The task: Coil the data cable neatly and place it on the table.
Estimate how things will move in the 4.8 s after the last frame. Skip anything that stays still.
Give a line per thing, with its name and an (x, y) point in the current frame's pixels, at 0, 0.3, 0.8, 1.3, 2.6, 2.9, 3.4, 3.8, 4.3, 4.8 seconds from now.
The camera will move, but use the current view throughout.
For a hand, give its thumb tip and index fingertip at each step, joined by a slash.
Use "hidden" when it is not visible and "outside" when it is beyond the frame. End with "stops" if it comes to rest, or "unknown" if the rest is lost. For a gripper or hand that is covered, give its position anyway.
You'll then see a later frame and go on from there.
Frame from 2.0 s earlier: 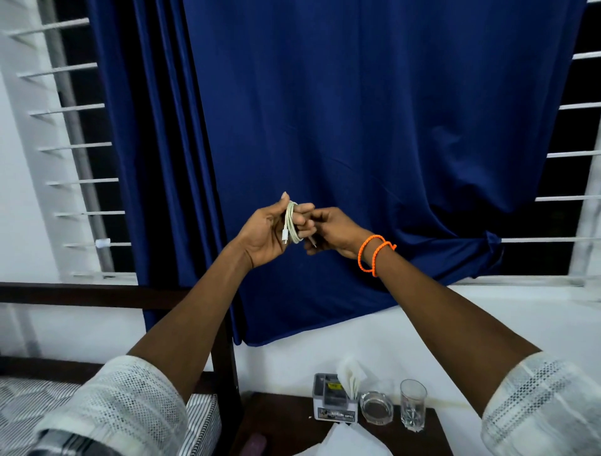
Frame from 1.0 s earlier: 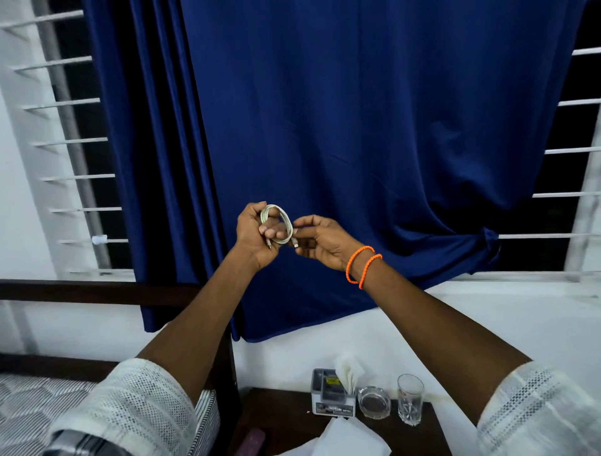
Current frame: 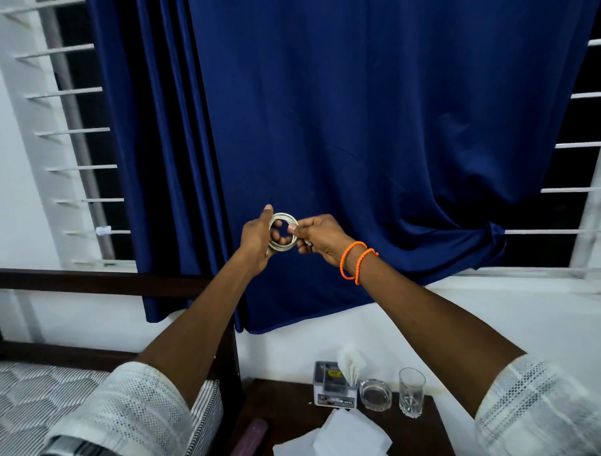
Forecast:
white data cable: (283, 232) (291, 234) (288, 248) (295, 247) (287, 235) (287, 235) (280, 242) (286, 251) (293, 278) (281, 316)
left hand: (270, 208)/(282, 227) (280, 216)/(295, 228) (282, 229)/(286, 244) (290, 228)/(295, 243) (279, 224)/(287, 233) (279, 224)/(287, 233) (271, 227)/(278, 235) (274, 238)/(283, 248) (280, 265)/(292, 276) (266, 311)/(275, 316)
right hand: (290, 228)/(289, 232) (300, 228)/(299, 234) (303, 245)/(305, 254) (305, 235)/(307, 230) (287, 241)/(300, 245) (289, 243)/(303, 250) (287, 252)/(290, 266) (298, 256)/(303, 256) (297, 276)/(303, 272) (286, 314)/(295, 309)

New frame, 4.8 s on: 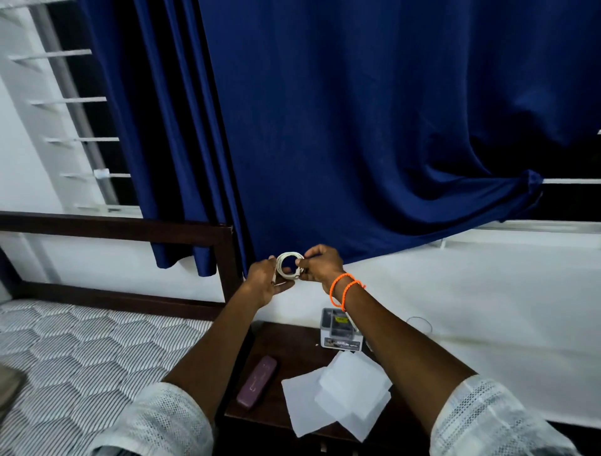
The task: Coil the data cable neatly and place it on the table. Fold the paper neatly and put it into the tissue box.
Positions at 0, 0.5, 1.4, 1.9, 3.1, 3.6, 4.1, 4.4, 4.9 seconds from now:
white data cable: (290, 265) (288, 299) (289, 335) stops
stack of white paper napkins: (351, 387) (351, 387) (351, 387) (351, 387) (351, 387) (351, 378) (354, 367) stops
left hand: (275, 260)/(285, 265) (278, 299)/(277, 299) (277, 336)/(277, 337) (274, 337)/(277, 340) (321, 376)/(324, 380) (335, 378)/(328, 378) (337, 372)/(337, 373) (339, 373)/(339, 371) (328, 362)/(331, 373)
right hand: (296, 263)/(306, 258) (293, 301)/(297, 296) (292, 338)/(294, 336) (294, 340)/(295, 341) (369, 388)/(373, 384) (362, 384)/(374, 377) (342, 383)/(352, 376) (355, 378)/(354, 378) (351, 378)/(350, 377)

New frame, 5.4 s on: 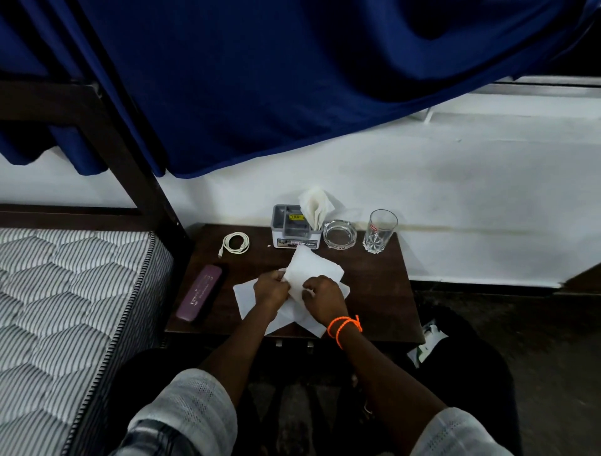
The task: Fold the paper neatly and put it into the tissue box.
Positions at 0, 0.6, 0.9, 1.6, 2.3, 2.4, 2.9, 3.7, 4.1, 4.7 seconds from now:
stack of white paper napkins: (309, 269) (304, 277) (306, 270) (304, 272) (303, 281) (303, 281) (304, 284) (304, 263) (313, 278) (308, 299)
left hand: (285, 286)/(290, 275) (284, 267)/(290, 265) (291, 259)/(291, 262) (275, 263)/(279, 272) (284, 294)/(284, 286) (286, 290)/(285, 282) (278, 283)/(276, 285) (285, 271)/(285, 271) (311, 302)/(305, 303) (299, 316)/(298, 333)
right hand: (306, 292)/(305, 287) (317, 276)/(325, 262) (323, 267)/(326, 263) (328, 272)/(330, 272) (323, 276)/(329, 273) (321, 276)/(328, 275) (322, 278)/(326, 274) (319, 263)/(323, 259) (326, 270)/(329, 261) (316, 290)/(326, 271)

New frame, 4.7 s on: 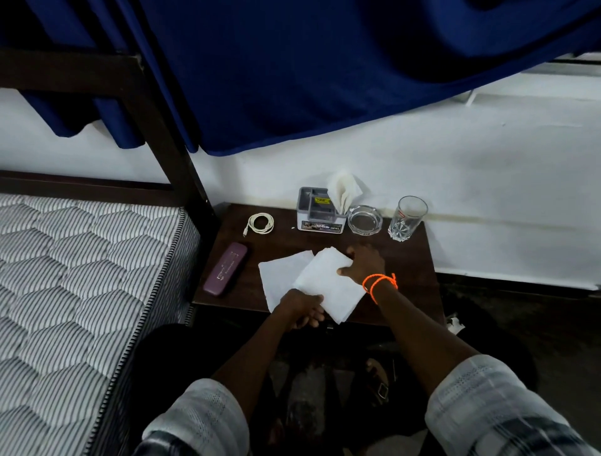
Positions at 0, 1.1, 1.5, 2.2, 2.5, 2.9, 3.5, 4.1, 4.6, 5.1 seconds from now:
stack of white paper napkins: (330, 282) (318, 248) (293, 275) (295, 285) (295, 261) (302, 240) (310, 248) (310, 248) (307, 245) (301, 250)
left hand: (321, 297)/(319, 314) (280, 289)/(276, 294) (264, 289)/(262, 293) (283, 278)/(276, 276) (282, 259)/(280, 255) (283, 243)/(281, 235) (302, 254)/(290, 244) (301, 261)/(290, 247) (300, 257)/(284, 246) (293, 256)/(279, 250)
right hand: (340, 273)/(350, 255) (332, 249)/(344, 238) (306, 269)/(317, 263) (309, 284)/(317, 268) (309, 268)/(318, 254) (320, 251)/(321, 239) (322, 261)/(326, 243) (326, 254)/(330, 245) (324, 256)/(327, 254) (323, 254)/(325, 252)

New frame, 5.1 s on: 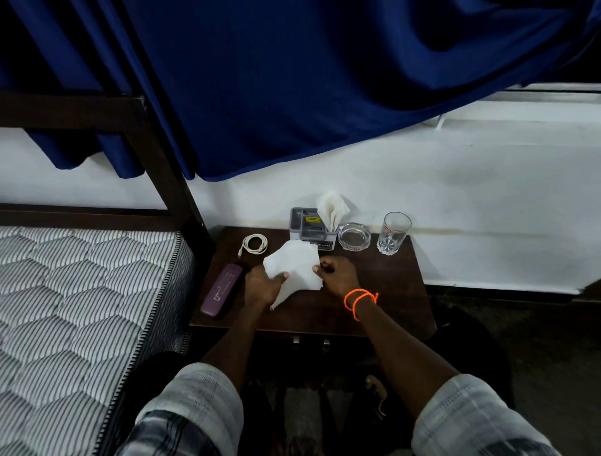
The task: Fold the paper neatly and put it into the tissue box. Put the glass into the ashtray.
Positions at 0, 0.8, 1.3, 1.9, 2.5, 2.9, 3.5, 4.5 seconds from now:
stack of white paper napkins: (295, 267) (302, 228) (300, 200) (299, 200) (297, 208) stops
clear drinking glass: (393, 233) (393, 233) (393, 233) (393, 233) (393, 233) (393, 233) (393, 231) (380, 215)
left hand: (287, 273)/(274, 268) (287, 230)/(278, 232) (291, 202)/(275, 196) (291, 205)/(279, 202) (287, 200)/(291, 206) (290, 197)/(291, 200) (373, 229)/(373, 223) (380, 221)/(373, 202)
right hand: (316, 270)/(318, 268) (319, 229)/(321, 228) (315, 199)/(318, 206) (308, 206)/(309, 207) (305, 207)/(307, 211) (314, 217)/(317, 220) (399, 238)/(403, 234) (375, 221)/(390, 210)

